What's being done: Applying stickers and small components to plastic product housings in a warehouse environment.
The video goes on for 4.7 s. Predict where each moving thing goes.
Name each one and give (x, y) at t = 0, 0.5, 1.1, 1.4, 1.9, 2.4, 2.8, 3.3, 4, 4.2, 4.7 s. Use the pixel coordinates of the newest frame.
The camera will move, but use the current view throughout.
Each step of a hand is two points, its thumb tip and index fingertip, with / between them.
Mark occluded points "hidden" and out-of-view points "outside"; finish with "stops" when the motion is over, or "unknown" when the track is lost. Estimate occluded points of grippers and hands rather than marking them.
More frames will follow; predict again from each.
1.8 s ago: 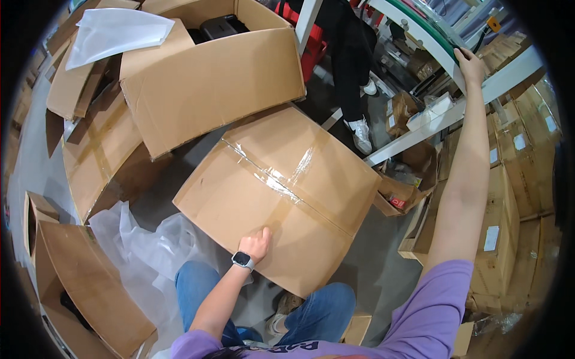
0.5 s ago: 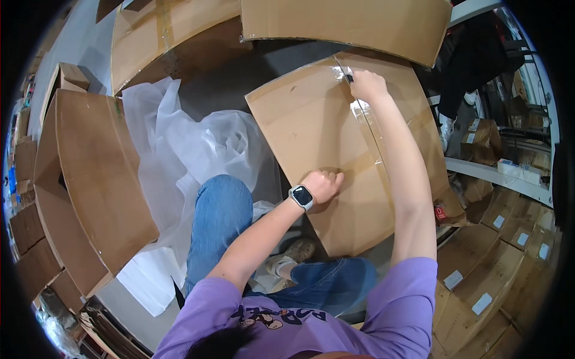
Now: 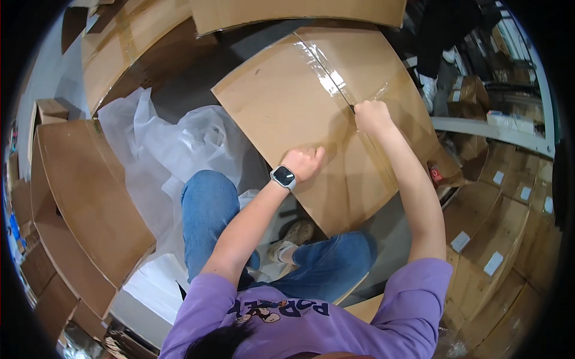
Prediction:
large taped cardboard box: (328, 121) (328, 121) (328, 121) (328, 121) (328, 121) (328, 121) (328, 121) (331, 128) (296, 167) (291, 159) (308, 142)
black utility knife: (353, 108) (395, 183) (403, 191) (403, 192) (397, 195) (393, 131) (388, 127) (385, 128) (342, 200) (296, 245) (291, 219)
left hand: (320, 158)/(314, 157) (320, 156)/(314, 156) (316, 150)/(310, 152) (316, 150)/(309, 152) (317, 152)/(310, 154) (319, 154)/(311, 154) (350, 134)/(355, 124) (362, 130)/(362, 128) (212, 254)/(221, 234) (226, 233)/(226, 228) (259, 230)/(256, 224)
right hand: (364, 118)/(366, 119) (400, 194)/(401, 193) (398, 190)/(395, 197) (401, 193)/(400, 197) (397, 198)/(399, 204) (379, 144)/(399, 129) (374, 145)/(393, 127) (375, 143)/(388, 126) (340, 206)/(348, 199) (297, 256)/(298, 244) (298, 226)/(299, 217)

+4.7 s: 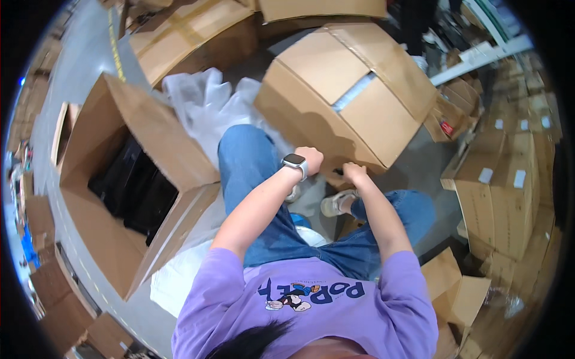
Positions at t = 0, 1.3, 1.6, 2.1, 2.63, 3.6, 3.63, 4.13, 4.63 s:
large taped cardboard box: (341, 103) (363, 95) (361, 86) (344, 87) (349, 92) (353, 82) (352, 82) (365, 77) (378, 66)
black utility knife: (340, 171) (420, 140) (449, 138) (329, 24) (356, 42) (407, 86) (402, 90) (349, 85) (441, 117)
open cardboard box with black parts: (323, 9) (323, 9) (323, 9) (325, 7) (324, 4) outside stops
left hand: (319, 167)/(315, 165) (390, 65)/(385, 75) (397, 65)/(395, 75) (397, 74)/(396, 77) (398, 87)/(394, 92) (340, 85)/(341, 76) (342, 84)/(342, 76) (341, 65)/(341, 65) outside
right hand: (347, 175)/(346, 170) (418, 140)/(417, 145) (447, 138)/(446, 139) (336, 24)/(328, 21) (355, 16)/(352, 15) (404, 86)/(407, 83) (399, 90)/(402, 86) (351, 90)/(356, 86) (439, 122)/(440, 114)

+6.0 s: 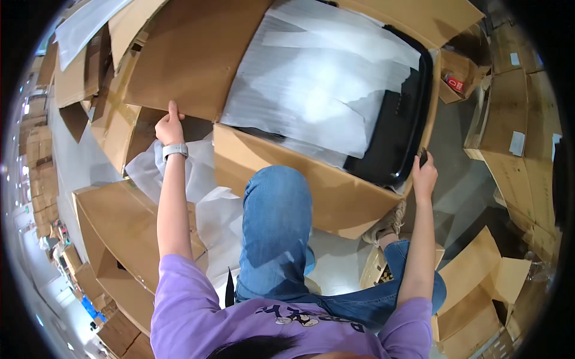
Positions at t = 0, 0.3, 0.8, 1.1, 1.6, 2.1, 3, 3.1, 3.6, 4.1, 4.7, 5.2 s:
large taped cardboard box: (319, 103) (345, 115) (344, 142) (340, 152) (330, 166) (343, 136) (345, 155) (342, 154) (352, 150) (342, 157) stops
black utility knife: (422, 158) (425, 194) (431, 194) (421, 194) (400, 203) (461, 140) (447, 118) (446, 117) (452, 150) (442, 251) (426, 294) (394, 266)
large white foam sheet: (310, 90) (310, 90) (310, 90) (310, 90) (310, 90) (310, 90) (310, 90) (310, 90) (310, 90) (310, 90) (322, 116) (321, 131)
left hand: (174, 99)/(179, 113) (206, 98)/(212, 115) (243, 104)/(229, 119) (246, 127)/(229, 129) (221, 145)/(210, 145) (220, 150)/(208, 153) (209, 171)/(196, 175) (208, 172)/(197, 176) (224, 154)/(210, 157) (203, 142)/(205, 143) (317, 192)/(305, 170) (299, 168)/(294, 166)
right hand: (417, 155)/(427, 151) (423, 191)/(432, 188) (428, 190)/(434, 188) (414, 196)/(418, 193) (399, 212)/(405, 206) (460, 127)/(486, 121) (446, 121)/(450, 125) (442, 117)/(444, 118) (447, 142)/(450, 141) (446, 247)/(442, 237) (426, 289)/(421, 289) (391, 264)/(388, 265)

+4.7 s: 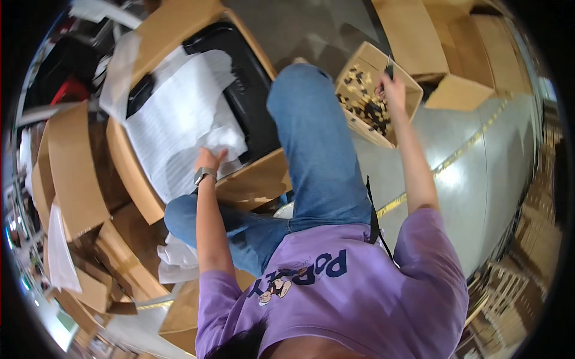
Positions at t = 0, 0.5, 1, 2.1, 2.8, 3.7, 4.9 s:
black utility knife: (388, 74) (367, 103) hidden hidden hidden hidden hidden
large white foam sheet: (184, 121) (186, 126) (119, 199) (103, 294) (151, 251) (143, 220) (143, 220)
narrow white foam strip: (119, 76) (119, 76) (119, 76) (57, 191) (107, 176) (131, 181) (131, 181)
black plastic housing: hidden hidden (121, 199) (121, 199) (121, 199) (162, 155) (195, 270)
left hand: (225, 149)/(207, 152) (183, 158)/(185, 160) (104, 259)/(104, 255) (103, 257)/(97, 253) (164, 255)/(166, 259) (178, 240)/(182, 234) outside
right hand: (379, 72)/(380, 78) (362, 104)/(364, 108) (269, 15)/outside (91, 320)/(86, 304) (231, 267)/(219, 269) (198, 163)/(201, 157) (321, 208)/(321, 202)

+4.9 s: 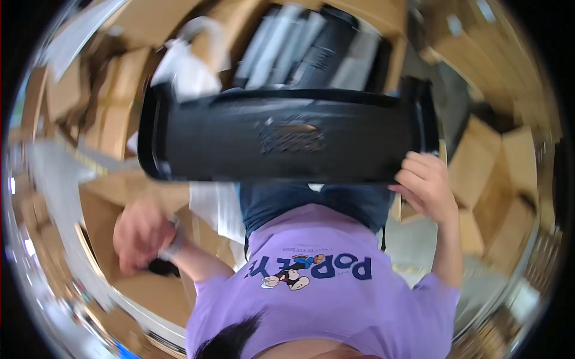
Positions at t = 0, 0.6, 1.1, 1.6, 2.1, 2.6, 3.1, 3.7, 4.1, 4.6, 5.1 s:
black plastic housing: (289, 136) (353, 161) (339, 162) (336, 158) (342, 166) (310, 167) stops
small dark sticker: hidden hidden hidden hidden (436, 172) (389, 133) (314, 125) (324, 122) stops
left hand: (123, 256)/(132, 259) (334, 124)/(330, 105) (354, 134)/(330, 131) (352, 134)/(333, 130) (356, 139)/(347, 135) (383, 152)/(371, 151) (313, 136)/(299, 150) (317, 141)/(315, 135) (314, 134)/(314, 131) stops
right hand: (396, 190)/(409, 183) (422, 168)/(419, 169) (376, 159)/(385, 158) (398, 169)/(394, 170) (438, 171)/(434, 170) (389, 138)/(393, 147) (342, 125)/(337, 132) (327, 121)/(327, 133) (326, 119)/(316, 135) (329, 117)/(315, 136) (326, 119)/(324, 138)

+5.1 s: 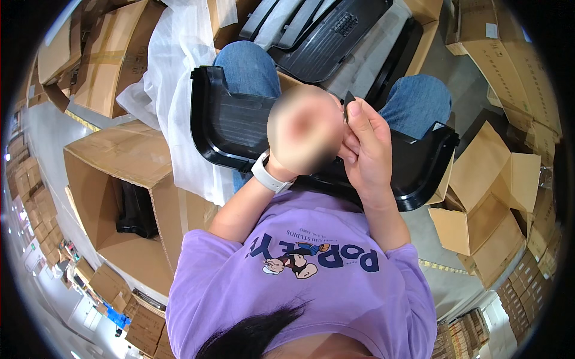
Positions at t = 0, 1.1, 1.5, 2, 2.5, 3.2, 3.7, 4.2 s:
black plastic housing: (319, 144) (319, 144) (319, 144) (319, 144) (319, 144) (319, 144) (310, 145) (76, 181)
small dark sticker: (349, 101) (364, 117) (341, 160) (342, 154) (343, 154) (343, 152) (338, 165) hidden
left hand: (339, 115)/(337, 111) (304, 114)/(303, 114) (265, 116)/(261, 123) (293, 117)/(285, 130) (296, 116)/(289, 126) (279, 86)/(285, 101) (327, 121)/(308, 102) (53, 206)/(57, 194)
right hand: (356, 101)/(348, 123) (375, 124)/(373, 122) (345, 172)/(349, 176) (344, 164)/(349, 174) (341, 166)/(347, 172) (346, 178)/(341, 165) (381, 174)/(376, 168) (434, 163)/(424, 149)

